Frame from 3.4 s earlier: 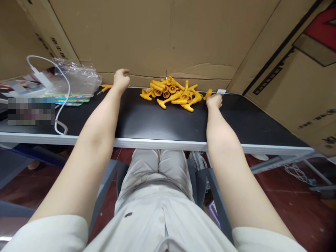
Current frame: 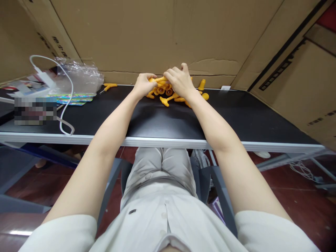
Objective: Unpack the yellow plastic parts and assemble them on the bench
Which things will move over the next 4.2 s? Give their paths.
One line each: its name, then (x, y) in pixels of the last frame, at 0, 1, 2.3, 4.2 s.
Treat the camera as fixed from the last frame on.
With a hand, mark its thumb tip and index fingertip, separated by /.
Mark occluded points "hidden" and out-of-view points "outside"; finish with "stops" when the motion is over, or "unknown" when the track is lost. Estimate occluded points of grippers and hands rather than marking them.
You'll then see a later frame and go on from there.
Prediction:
yellow T-handle corkscrew: (159, 82) (156, 89) (137, 79) (119, 84)
yellow plastic sleeve: (170, 79) (168, 77) (212, 88) (202, 85)
left hand: (157, 83)/(158, 79) (163, 80)/(161, 96) (141, 83)/(141, 78) (125, 96)/(125, 89)
right hand: (166, 76)/(161, 79) (166, 74)/(159, 80) (211, 89)/(215, 87) unknown

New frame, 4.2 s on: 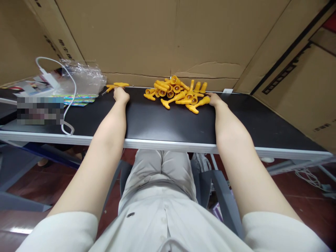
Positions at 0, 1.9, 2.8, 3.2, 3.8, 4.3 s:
yellow T-handle corkscrew: (193, 109) (193, 109) (181, 76) (168, 73) (166, 75) (169, 82)
yellow plastic sleeve: (204, 101) (204, 101) (197, 76) (182, 77) stops
left hand: (126, 97)/(127, 91) (131, 89)/(132, 83) (170, 84)/(172, 70) (167, 86)/(172, 74) (167, 84)/(170, 75) (168, 88)/(170, 84)

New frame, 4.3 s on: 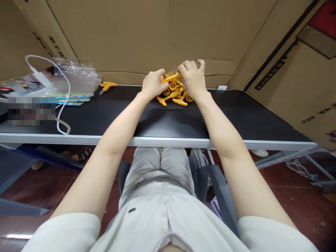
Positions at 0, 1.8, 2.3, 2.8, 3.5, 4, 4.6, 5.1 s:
yellow T-handle corkscrew: (165, 79) (124, 82) (119, 83) (117, 84) stops
yellow plastic sleeve: (178, 75) (207, 85) stops
yellow T-handle corkscrew: hidden hidden hidden hidden (191, 90) (194, 86) (158, 69) (157, 80)
yellow plastic sleeve: hidden (202, 97) (202, 97) (202, 97) (202, 97) (203, 88) (172, 78) (171, 79)
left hand: (164, 86)/(166, 81) (133, 85)/(128, 82) (133, 95)/(125, 85) unknown
right hand: (184, 73)/(175, 71) (205, 93)/(204, 90) (204, 93)/(202, 92) unknown

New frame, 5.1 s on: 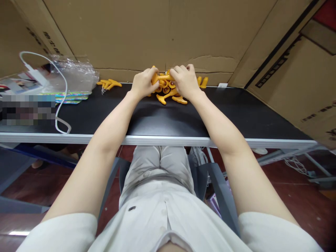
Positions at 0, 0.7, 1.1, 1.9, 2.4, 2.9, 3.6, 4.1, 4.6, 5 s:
yellow T-handle corkscrew: (156, 78) (157, 82) (160, 87) (139, 72) (119, 75) (122, 77) (116, 83) (116, 82) (112, 82) (121, 85)
yellow plastic sleeve: (170, 76) (171, 79) (171, 81) (211, 88) (211, 86) (211, 83) (209, 82) stops
yellow plastic sleeve: hidden hidden hidden (190, 95) (190, 95) (190, 95) (190, 95) (190, 95) (196, 98) (198, 98)
left hand: (156, 83)/(158, 74) (156, 87)/(157, 82) (160, 91)/(156, 92) (145, 77)/(143, 73) (141, 72)/(130, 68) (128, 80)/(126, 78) (127, 85)/(119, 89) (122, 94)/(116, 84) (129, 87)/(129, 77) (127, 95)/(117, 85)
right hand: (174, 77)/(168, 76) (171, 78)/(167, 77) (174, 76)/(168, 78) (212, 87)/(215, 86) (206, 93)/(207, 91) (205, 90)/(208, 88) (204, 91)/(205, 90) (203, 88)/(203, 89) (191, 95)/(193, 94) (193, 94)/(194, 93)

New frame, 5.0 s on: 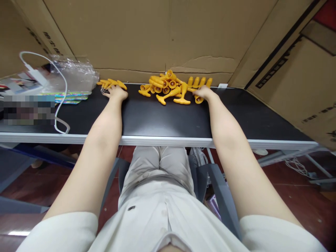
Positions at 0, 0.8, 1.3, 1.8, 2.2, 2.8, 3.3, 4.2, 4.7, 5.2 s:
yellow T-handle corkscrew: (193, 90) (193, 90) (193, 90) (177, 79) (155, 64) (155, 74) (158, 89) (150, 75) (113, 73) (111, 79)
yellow plastic sleeve: (198, 99) (204, 96) (205, 96) (189, 87) (169, 76) (170, 76) (169, 76) (205, 63) (197, 86) (191, 87)
left hand: (127, 95)/(117, 84) (130, 91)/(122, 86) (128, 93)/(120, 86) (126, 82)/(118, 81) (156, 72)/(159, 62) (155, 80)/(157, 73) (161, 85)/(159, 90) (150, 72)/(147, 73) (150, 82)/(145, 80) (131, 90)/(122, 80)

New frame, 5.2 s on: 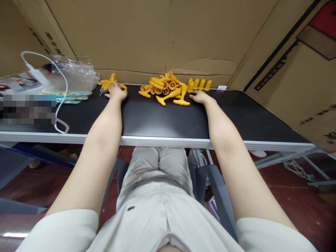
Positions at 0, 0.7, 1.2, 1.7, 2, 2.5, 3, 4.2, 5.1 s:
yellow T-handle corkscrew: (182, 102) (182, 102) (182, 102) (181, 98) (182, 82) (160, 72) (155, 81) (158, 81) (119, 75)
yellow plastic sleeve: (184, 90) (184, 90) (184, 90) (186, 89) (193, 81) (174, 75) (171, 81) (171, 78) (197, 87)
left hand: (132, 91)/(123, 81) (132, 86)/(123, 90) unknown
right hand: (190, 96)/(189, 93) (188, 95)/(188, 93) (186, 93)/(179, 88) (188, 91)/(182, 88) (189, 84)/(186, 78) (173, 78)/(171, 75) (170, 83)/(166, 79) (176, 77)/(168, 75) (196, 92)/(197, 94)

